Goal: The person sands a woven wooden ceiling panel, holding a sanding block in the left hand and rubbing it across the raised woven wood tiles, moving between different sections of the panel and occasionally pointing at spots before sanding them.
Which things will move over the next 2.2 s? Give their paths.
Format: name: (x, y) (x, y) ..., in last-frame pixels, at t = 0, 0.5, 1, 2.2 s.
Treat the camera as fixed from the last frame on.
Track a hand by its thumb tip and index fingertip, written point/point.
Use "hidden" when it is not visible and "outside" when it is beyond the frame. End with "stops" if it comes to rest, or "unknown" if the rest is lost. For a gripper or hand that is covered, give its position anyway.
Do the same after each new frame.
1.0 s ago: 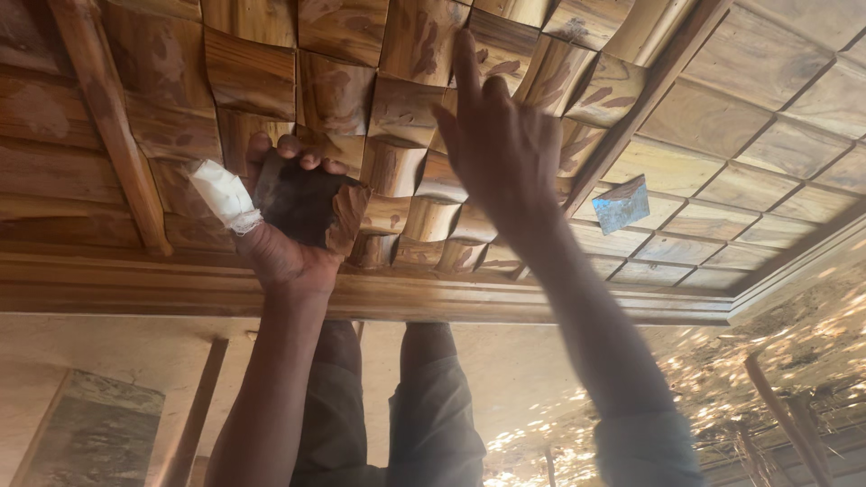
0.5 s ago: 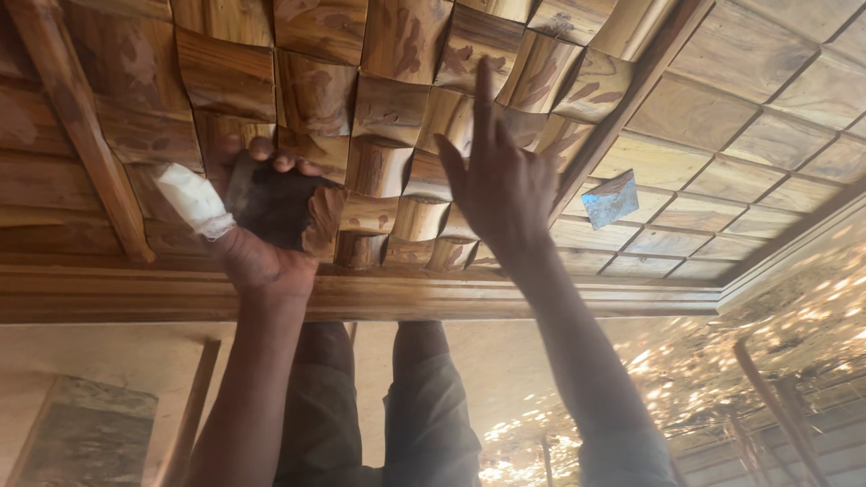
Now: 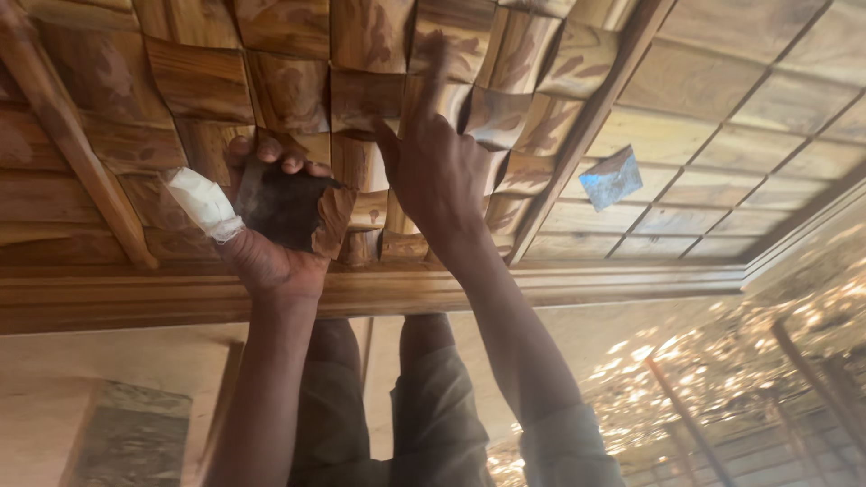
dark metal scraper plate with brown putty: (294, 208) (264, 218) (242, 200) (258, 193)
left hand: (195, 189)/(249, 159) (139, 189)/(220, 160) (98, 150)/(202, 134) (128, 162)/(197, 128)
right hand: (364, 120)/(452, 38) (339, 46)/(448, 66) (311, 14)/(451, 50) (409, 51)/outside

